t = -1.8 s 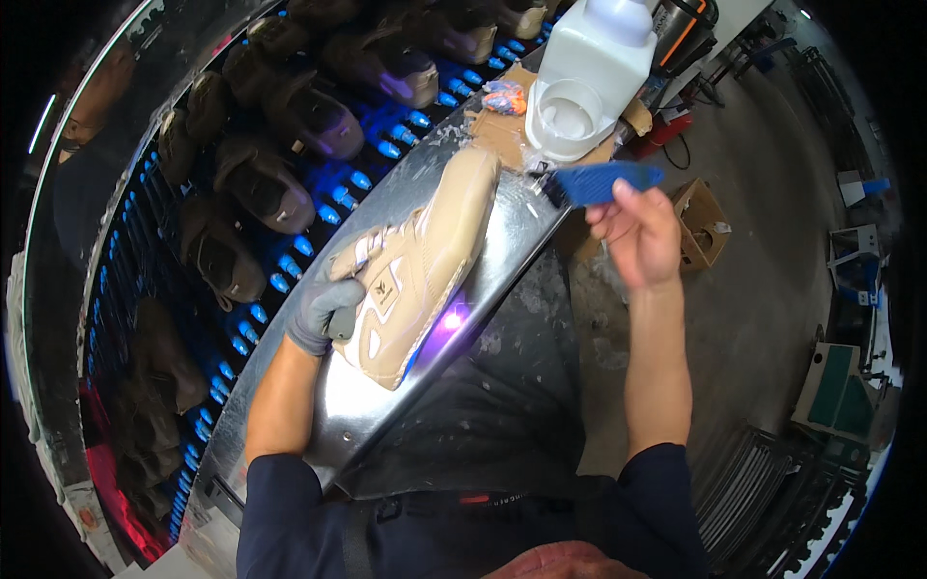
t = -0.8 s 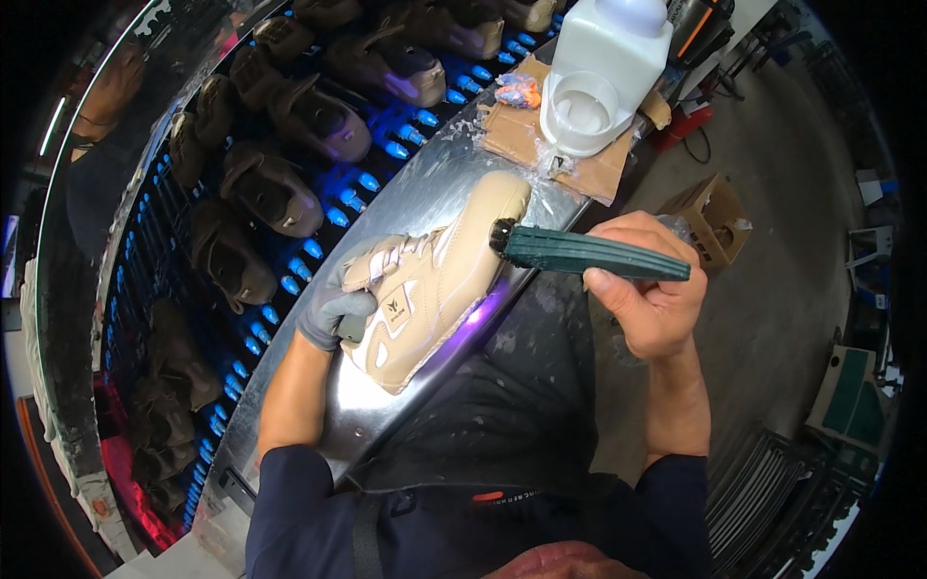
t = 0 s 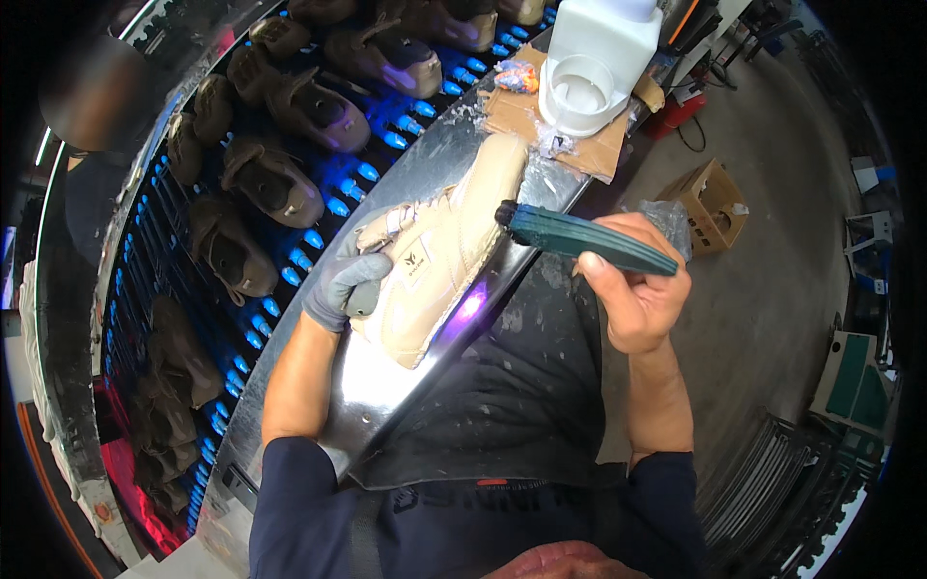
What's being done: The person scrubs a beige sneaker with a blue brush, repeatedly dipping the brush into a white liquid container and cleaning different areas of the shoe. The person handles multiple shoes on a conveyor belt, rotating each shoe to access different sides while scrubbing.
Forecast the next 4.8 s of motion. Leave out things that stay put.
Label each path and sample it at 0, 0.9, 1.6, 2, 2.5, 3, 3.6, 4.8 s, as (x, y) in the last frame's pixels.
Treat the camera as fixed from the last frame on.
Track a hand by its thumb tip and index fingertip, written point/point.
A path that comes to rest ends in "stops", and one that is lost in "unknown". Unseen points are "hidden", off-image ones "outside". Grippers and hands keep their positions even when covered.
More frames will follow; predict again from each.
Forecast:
blue scrubbing brush: (585, 237) (529, 322) (548, 273) (551, 265) (544, 287) (515, 318) (501, 347) (617, 224)
beige sneaker: (439, 255) (447, 248) (441, 234) (445, 227) (455, 227) (457, 226) (461, 220) (467, 177)
left hand: (387, 259)/(420, 212) (400, 254)/(424, 203) (397, 230)/(425, 186) (403, 221)/(430, 177) (412, 224)/(435, 176) (420, 219)/(442, 172) (420, 213)/(442, 170) (423, 145)/(446, 109)
right hand: (579, 264)/(583, 237) (549, 327)/(538, 298) (544, 298)/(545, 266) (544, 289)/(550, 265) (541, 295)/(548, 273) (522, 323)/(521, 300) (542, 342)/(518, 322) (617, 251)/(617, 222)

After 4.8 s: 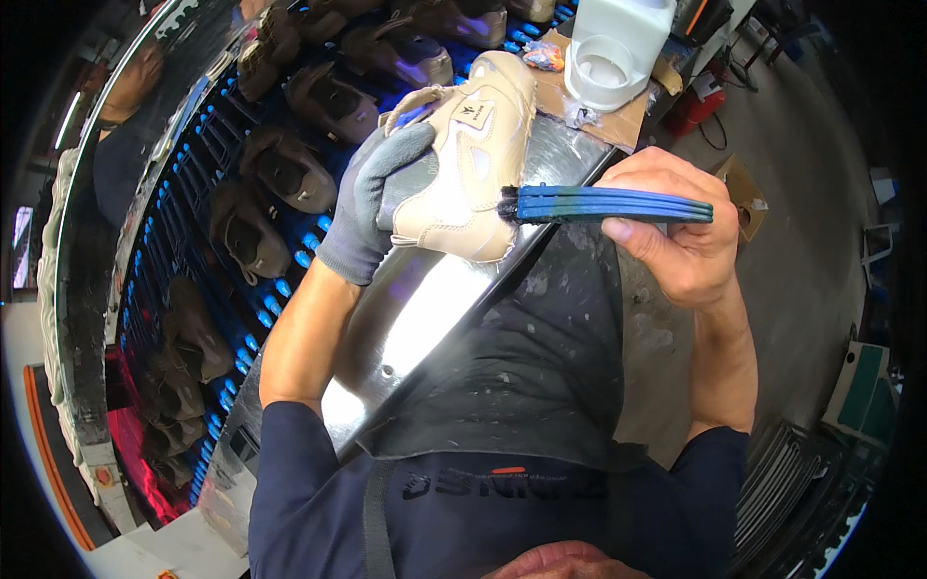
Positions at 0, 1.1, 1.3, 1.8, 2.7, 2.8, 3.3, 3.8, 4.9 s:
blue scrubbing brush: (605, 206) (620, 177) (604, 174) (640, 150) (544, 221) (571, 165) (529, 133) (540, 148) (517, 157)
beige sneaker: (466, 162) (489, 89) (471, 87) (452, 112) (445, 193) (425, 200) (222, 301) hidden hidden
left hand: (422, 132)/(447, 99) (424, 37)/(457, 32) (434, 35)/(491, 35) (455, 137)/(430, 78) (389, 199)/(416, 176) (359, 212)/(396, 184) (195, 328)/(200, 303) (207, 289)/(189, 273) (264, 230)/(255, 210)
right hand: (607, 233)/(605, 203) (637, 191)/(628, 146) (632, 179)/(613, 147) (640, 182)/(638, 146) (557, 219)/(552, 204) (575, 184)/(563, 178) (546, 135)/(533, 135) (553, 151)/(542, 155) (530, 160)/(521, 166)

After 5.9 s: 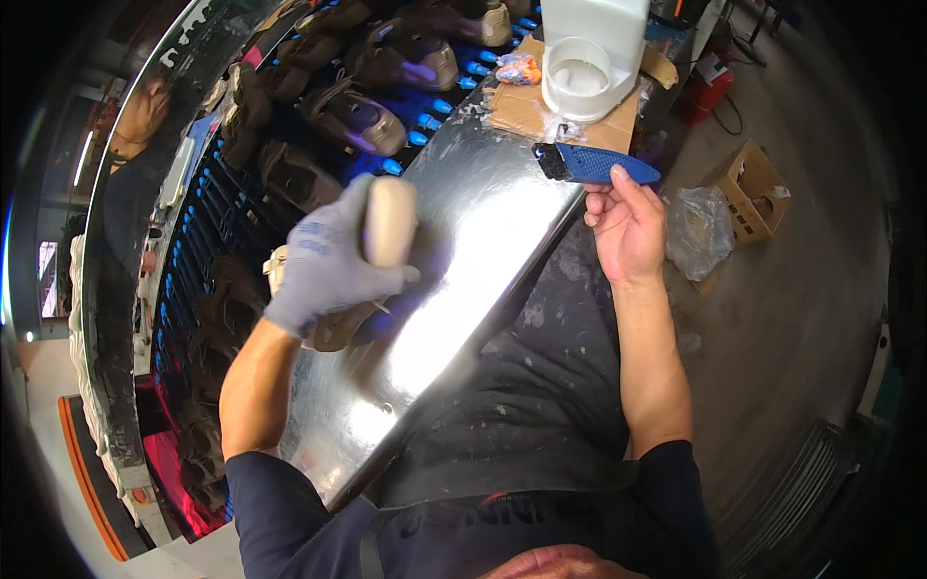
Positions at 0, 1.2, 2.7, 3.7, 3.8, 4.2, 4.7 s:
blue scrubbing brush: (595, 165) (558, 194) (647, 71) (627, 79) (644, 83) (561, 196) (562, 179)
beige sneaker: (362, 253) (363, 178) (373, 169) (426, 259) stops
left hand: (410, 272)/(372, 173) (342, 226)/(349, 124) (427, 259)/(382, 140) (421, 301)/(400, 266) (415, 302)/(400, 265) (387, 284)/(376, 243) (388, 307)/(373, 248)
right hand: (621, 169)/(604, 167) (580, 200)/(557, 198) (645, 70)/(650, 74) (649, 76)/(642, 83) (656, 87)/(645, 92) (576, 196)/(560, 195) (567, 186)/(562, 183)

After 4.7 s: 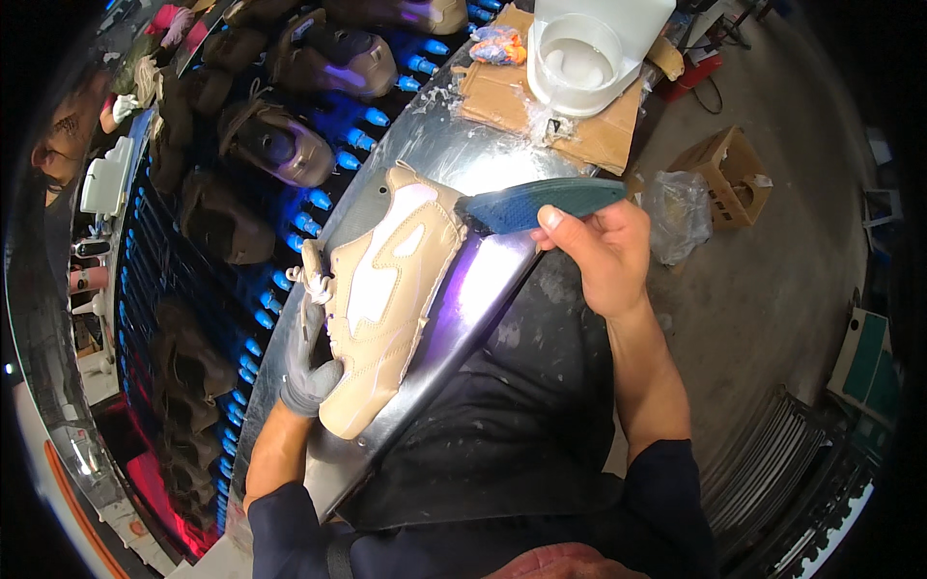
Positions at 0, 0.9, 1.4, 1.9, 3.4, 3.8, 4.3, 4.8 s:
blue scrubbing brush: (539, 204) (507, 300) (499, 328) (494, 336) (566, 326) (561, 376) (585, 406) (607, 388)
beige sneaker: (387, 294) (391, 285) (396, 272) (401, 271) (425, 292) (431, 293) (428, 280) (442, 282)
left hand: (343, 359)/(319, 278) (349, 346)/(337, 269) (356, 323)/(326, 265) (373, 320)/(353, 273) (434, 347)/(421, 300) (432, 345)/(428, 291) (444, 339)/(435, 263) (459, 334)/(452, 253)
right hand: (546, 214)/(539, 208) (509, 308)/(506, 287) (504, 347)/(503, 326) (497, 353)/(496, 333) (578, 347)/(569, 328) (566, 395)/(565, 368) (585, 421)/(594, 395) (599, 410)/(616, 381)

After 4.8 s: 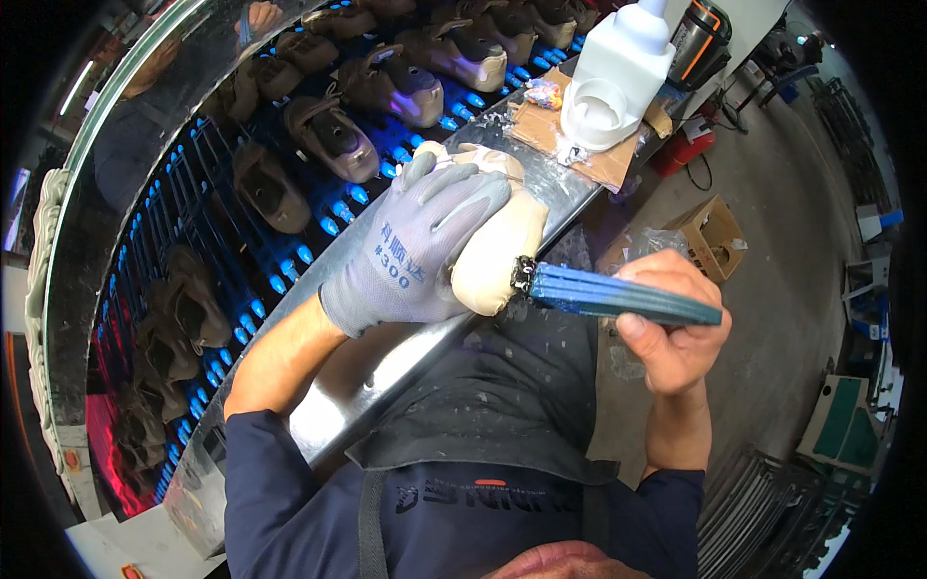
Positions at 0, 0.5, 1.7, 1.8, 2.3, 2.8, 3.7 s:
blue scrubbing brush: (617, 294) (633, 307) (682, 165) (687, 142) (635, 111) (621, 111) (605, 181)
beige sneaker: (492, 224) (515, 215) (510, 120) (469, 111) (476, 156) (453, 216) (455, 233)
left hand: (490, 281)/(510, 195) (511, 264)/(541, 176) (488, 174)/(519, 93) (462, 169)/(471, 104) (414, 167)/(446, 118) (414, 222)/(442, 184) (398, 241)/(435, 198)
right hand: (611, 318)/(623, 284) (626, 317)/(641, 290) (691, 184)/(683, 161) (692, 145)/(684, 142) (631, 110)/(637, 116) (620, 110)/(625, 116) (617, 192)/(604, 183)

